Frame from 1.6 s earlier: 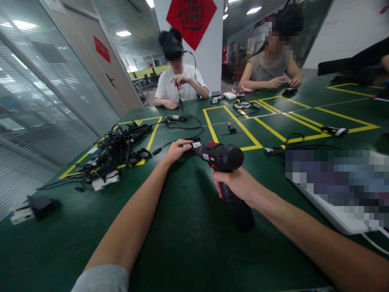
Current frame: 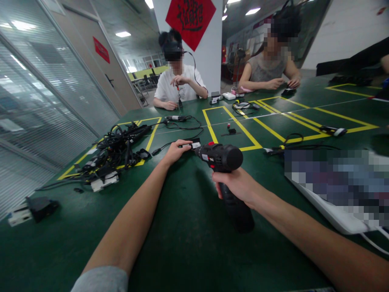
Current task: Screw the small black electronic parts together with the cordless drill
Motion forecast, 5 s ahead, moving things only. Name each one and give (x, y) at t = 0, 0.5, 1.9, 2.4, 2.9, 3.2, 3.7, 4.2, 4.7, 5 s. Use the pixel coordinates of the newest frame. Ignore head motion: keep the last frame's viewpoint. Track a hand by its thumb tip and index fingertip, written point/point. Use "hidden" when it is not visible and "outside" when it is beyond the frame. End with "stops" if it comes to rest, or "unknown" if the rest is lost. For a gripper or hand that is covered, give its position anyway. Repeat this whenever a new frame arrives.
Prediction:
black and red cordless drill: (226, 169) (226, 169) (226, 168) (226, 168) (226, 169) (226, 169) (226, 169) (224, 169) (215, 174) (214, 178)
right hand: (212, 181)/(215, 185) (212, 181)/(215, 186) (212, 181)/(214, 186) (212, 181)/(214, 184) (212, 180)/(215, 186) (213, 180)/(216, 185) (213, 180)/(216, 187) (210, 180)/(211, 182) (220, 180)/(224, 176) (211, 188)/(219, 181)

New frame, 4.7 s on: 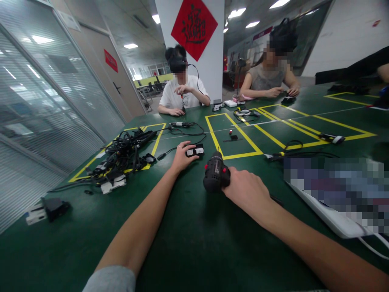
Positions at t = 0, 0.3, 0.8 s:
black and red cordless drill: (219, 178) (217, 182) (222, 193)
left hand: (197, 157)/(196, 147) (196, 157)/(198, 148) (231, 170)/(238, 160)
right hand: (223, 184)/(227, 180) (214, 192)/(222, 185) (225, 156)/(225, 144)

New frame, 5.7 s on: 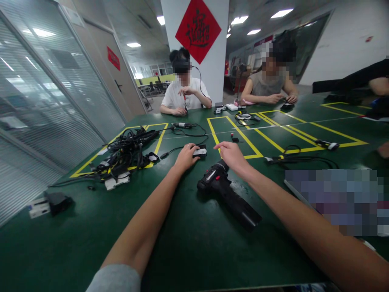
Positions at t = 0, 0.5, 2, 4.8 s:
small black electronic part with white label: (199, 152) (202, 152) (199, 152) (66, 221)
left hand: (199, 158)/(200, 149) (201, 157)/(203, 150) (112, 189)/(106, 175) (141, 186)/(131, 168)

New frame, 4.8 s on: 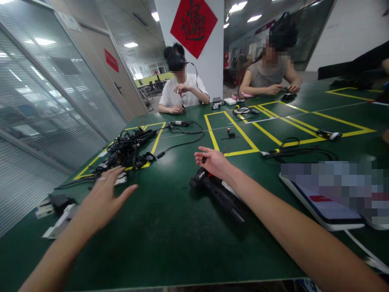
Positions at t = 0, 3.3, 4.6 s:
black and red cordless drill: (215, 189) (215, 189) (231, 159)
small black electronic part with white label: (61, 222) (88, 218) (196, 150)
left hand: (134, 186)/(125, 169) (92, 213)/(82, 216) (199, 152)/(198, 149)
right hand: (201, 156)/(200, 147) (195, 166)/(189, 166) (218, 163)/(219, 169)

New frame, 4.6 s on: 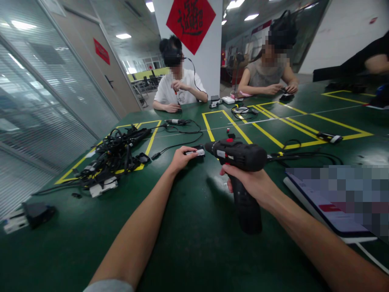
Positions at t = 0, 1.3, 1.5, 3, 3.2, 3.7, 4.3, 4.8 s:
black and red cordless drill: (242, 169) (235, 180) (235, 179) (237, 174) stops
left hand: (198, 154)/(197, 151) (199, 155)/(198, 151) (200, 155)/(199, 150) (200, 154)/(201, 148) (200, 155)/(200, 148) (200, 152)/(200, 148) (199, 152)/(200, 148) (200, 152)/(197, 143)
right hand: (222, 170)/(223, 175) (216, 185)/(220, 189) (215, 187)/(217, 185) (221, 182)/(223, 185) (220, 182)/(221, 183) stops

